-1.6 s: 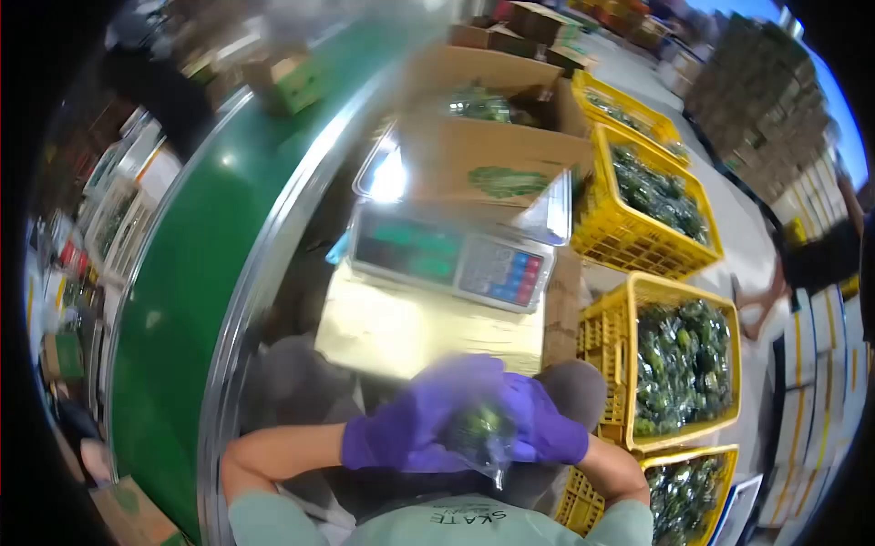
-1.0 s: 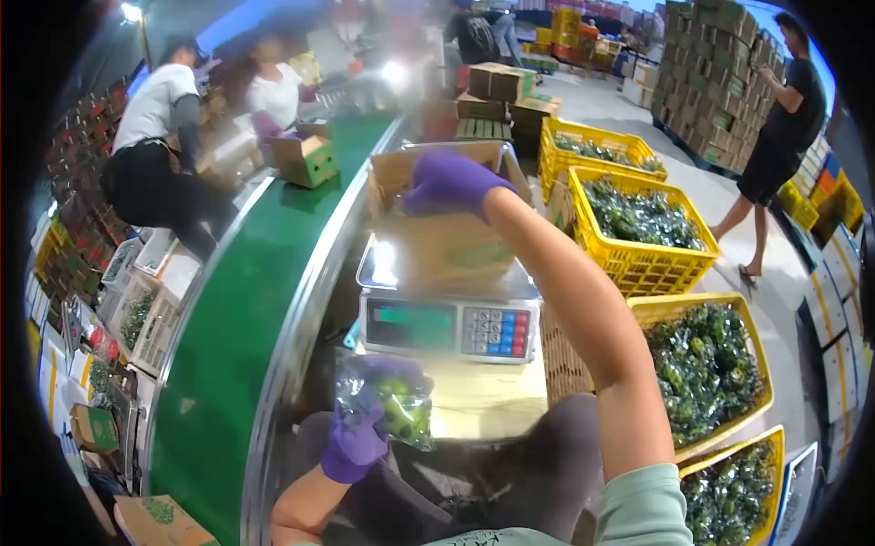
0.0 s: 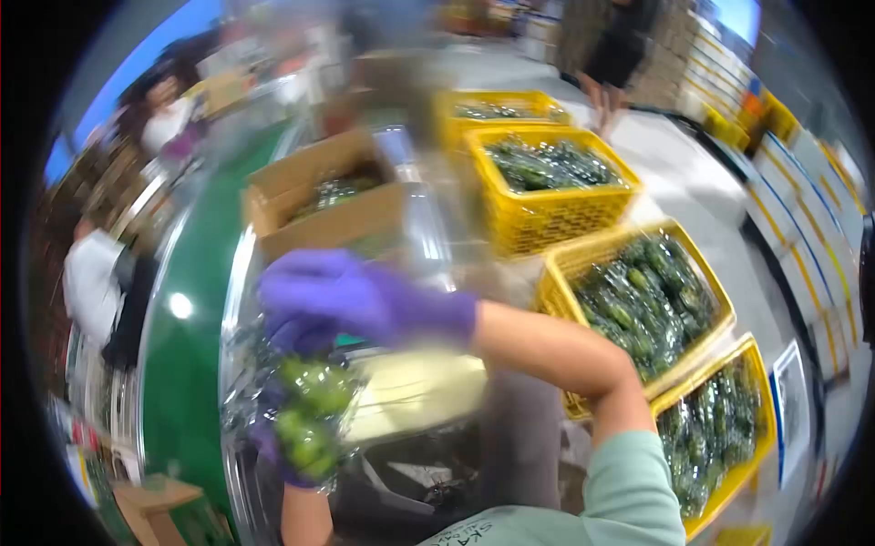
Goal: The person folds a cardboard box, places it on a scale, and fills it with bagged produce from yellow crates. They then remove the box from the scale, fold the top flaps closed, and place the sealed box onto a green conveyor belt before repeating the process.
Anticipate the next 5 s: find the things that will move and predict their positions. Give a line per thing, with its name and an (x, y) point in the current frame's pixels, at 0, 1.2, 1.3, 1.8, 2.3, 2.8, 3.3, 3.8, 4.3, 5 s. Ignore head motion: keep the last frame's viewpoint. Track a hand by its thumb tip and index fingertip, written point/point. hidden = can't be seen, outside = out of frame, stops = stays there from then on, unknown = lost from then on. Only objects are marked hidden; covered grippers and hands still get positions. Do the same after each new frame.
cardboard box with green print: (328, 205) (328, 205) (328, 205) (328, 205) (328, 205) (328, 205) (328, 205) (328, 205) (331, 208) (338, 413)
bagged green fruit: (308, 448) hidden hidden (367, 408) (297, 472) (345, 481) (499, 437) hidden hidden hidden
bagged green fruit: (317, 385) hidden hidden (396, 403) (318, 422) (348, 429) (466, 398) hidden hidden hidden
bagged green fruit: hidden hidden hidden (718, 397) (370, 88) (281, 211) (281, 211) (281, 211) (293, 199) (286, 429)
left hand: (274, 412)/(284, 373) (438, 338)/(459, 317) (437, 338)/(460, 319) (372, 394)/(408, 361) (277, 427)/(307, 389) (315, 456)/(330, 425) (475, 500)/(450, 418) (229, 296)/(237, 277) (288, 213)/(297, 203) (241, 391)/(236, 366)
right hand: (269, 289)/(266, 305) (606, 301)/(608, 290) (669, 321)/(673, 309) (726, 401)/(723, 390) (376, 122)/(386, 58) (360, 418)/(330, 352) (495, 462)/(479, 391) (708, 386)/(736, 364) (371, 211)/(376, 177) (418, 469)/(431, 451)

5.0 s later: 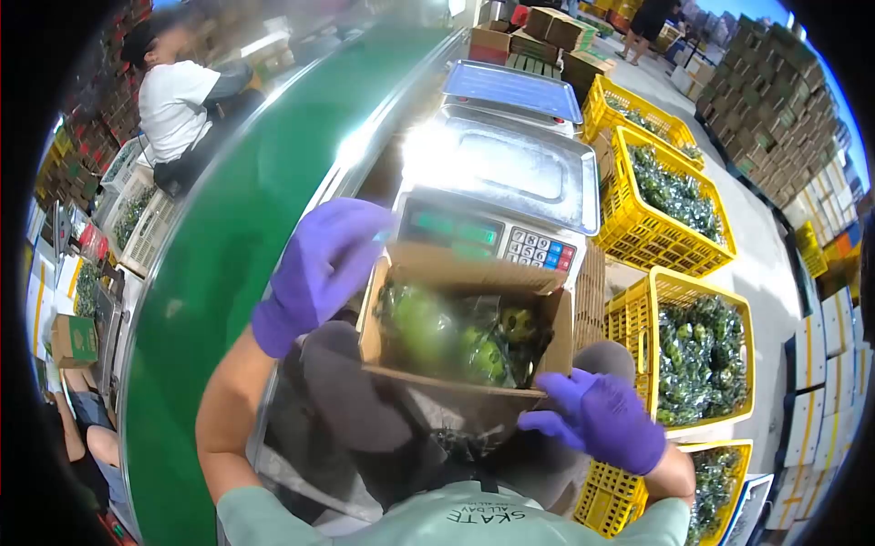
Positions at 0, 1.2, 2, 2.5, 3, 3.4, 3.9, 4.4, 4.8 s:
cardboard box with green print: (465, 325) (475, 327) (458, 355) (430, 350) (464, 367) (467, 383) (345, 370) (200, 198) (293, 25)
left hand: (382, 254)/(391, 222) (405, 351)/(420, 340) (498, 323)/(517, 266) (469, 379)/(476, 321) (472, 331)/(490, 282) (469, 348)/(498, 307) (348, 289)/(359, 259) (95, 264)/(85, 188) (503, 350)/(517, 300)
right hand: (535, 414)/(559, 400) (444, 366)/(448, 353) (546, 418)/(519, 359) (505, 348)/(517, 292) (505, 386)/(540, 344) (482, 402)/(512, 372) (467, 413)/(490, 357) (210, 205)/(259, 181) (651, 213)/(651, 211)

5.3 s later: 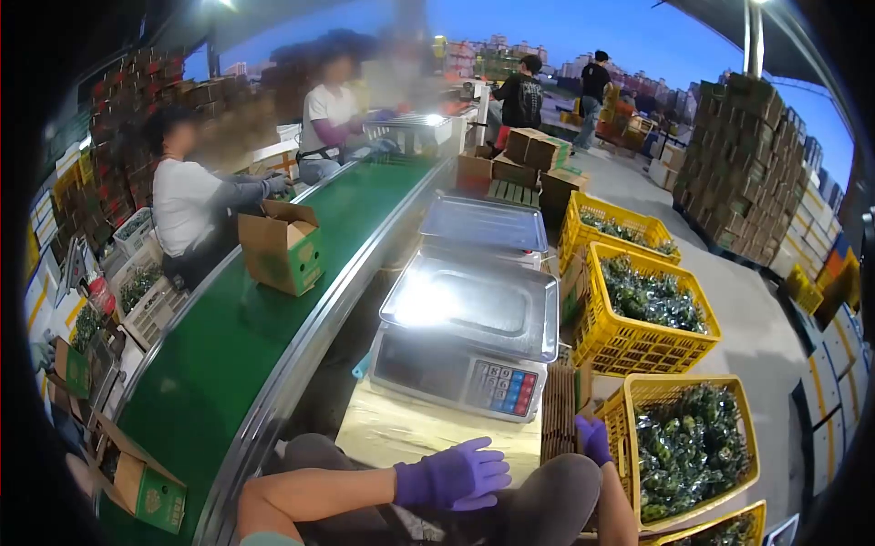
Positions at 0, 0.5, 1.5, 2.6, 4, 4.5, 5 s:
cardboard box with green print: (580, 396) (612, 321) (492, 480) (446, 468) (420, 463) (477, 389) (712, 403)
left hand: (494, 502)/(503, 481) (459, 413)/(457, 366) (483, 528)/(472, 494) (466, 417)/(502, 393) (443, 505)/(474, 407) (421, 402)/(424, 332) (684, 378)/(681, 370)
right hand: (578, 420)/(580, 421) (675, 379)/(663, 355) (569, 423)/(629, 375) (457, 464)/(462, 436) (462, 470)/(484, 394) (672, 441)/(683, 417) (702, 454)/(720, 458)

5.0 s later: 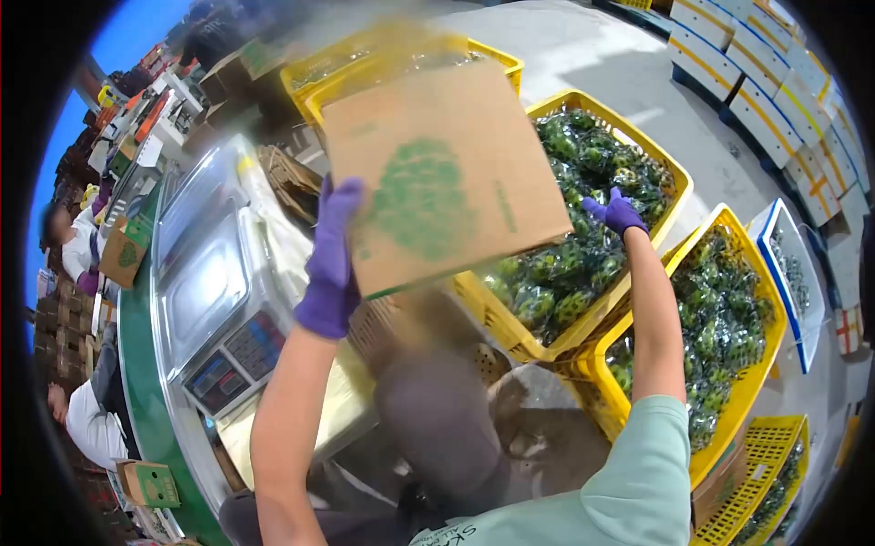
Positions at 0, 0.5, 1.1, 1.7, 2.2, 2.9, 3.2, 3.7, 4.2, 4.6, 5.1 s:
cardboard box with green print: (440, 177) (512, 199) (460, 156) (402, 196) (342, 230) (116, 311) (111, 303) (128, 312) stops
bagged green fruit: hidden (570, 216) (499, 200) (370, 182) hidden hidden hidden hidden hidden hidden hidden
bagged green fruit: hidden hidden hidden (524, 268) (551, 228) hidden hidden hidden hidden hidden hidden
bagged green fruit: hidden hidden hidden hidden hidden hidden hidden hidden hidden (581, 284) (73, 262)
left hand: (350, 189)/(363, 172) (520, 173)/(468, 155) (378, 167)/(418, 153) (324, 262)/(353, 243) (270, 277)/(307, 232) (139, 395)/(130, 334) (140, 326)/(162, 301) (146, 404)/(150, 386) (126, 406)/(131, 391) (131, 408)/(135, 393) (126, 413)/(129, 398)
right hand: (581, 203)/(616, 190) (562, 209)/(571, 206) (459, 124)/(449, 136) (515, 282)/(520, 234) (542, 206)/(544, 176) unknown

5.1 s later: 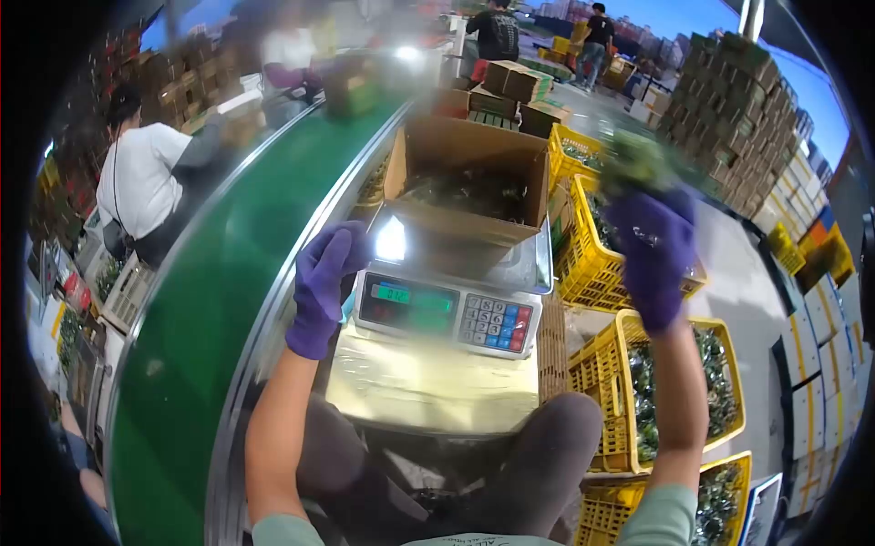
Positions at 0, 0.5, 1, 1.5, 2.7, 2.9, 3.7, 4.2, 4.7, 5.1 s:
bagged green fruit: (637, 171) (445, 184) (445, 184) hidden hidden hidden hidden hidden hidden hidden
bagged green fruit: hidden hidden (651, 406) (469, 182) hidden hidden hidden hidden hidden hidden
bagged green fruit: hidden hidden hidden hidden (687, 299) (527, 129) hidden hidden hidden hidden
bagged green fruit: hidden hidden hidden hidden hidden hidden (433, 174) (433, 174) (500, 133) hidden
left hand: (339, 234)/(358, 229) (331, 231)/(348, 224) (341, 233)/(356, 229) (341, 236)/(355, 231) (350, 235)/(363, 229) (348, 238)/(361, 232) (344, 232)/(358, 227) (339, 231)/(354, 226) (331, 234)/(344, 223) (324, 229)/(335, 220)
right hand: (611, 213)/(613, 196) (681, 384)/(692, 371) (645, 411)/(650, 420) (496, 190)/(492, 168) (696, 315)/(706, 285) (531, 179)/(535, 154) (612, 217)/(622, 188) (544, 219)/(549, 183) (504, 155)/(511, 140) (696, 449)/(709, 439)

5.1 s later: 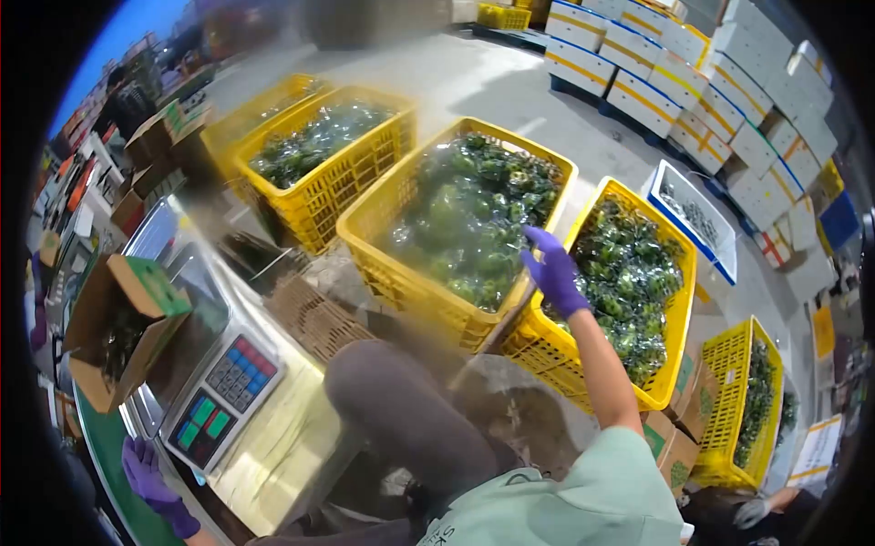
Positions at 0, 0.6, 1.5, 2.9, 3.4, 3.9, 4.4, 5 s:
bagged green fruit: hidden hidden hidden hidden (560, 295) (647, 259) (358, 240) hidden
left hand: (127, 454)/(126, 437) (136, 472)/(142, 457) (130, 477)/(131, 463) (127, 498)/(123, 481) (132, 494)/(129, 477) (133, 491)/(128, 468) (95, 364)/(76, 340) unknown
right hand: (524, 252)/(527, 230) (622, 282)/(630, 276) (599, 243)/(606, 232) (609, 266)/(613, 261) (549, 289)/(559, 278) (643, 266)/(651, 246) (356, 252)/(355, 180) (112, 335)/(99, 326)

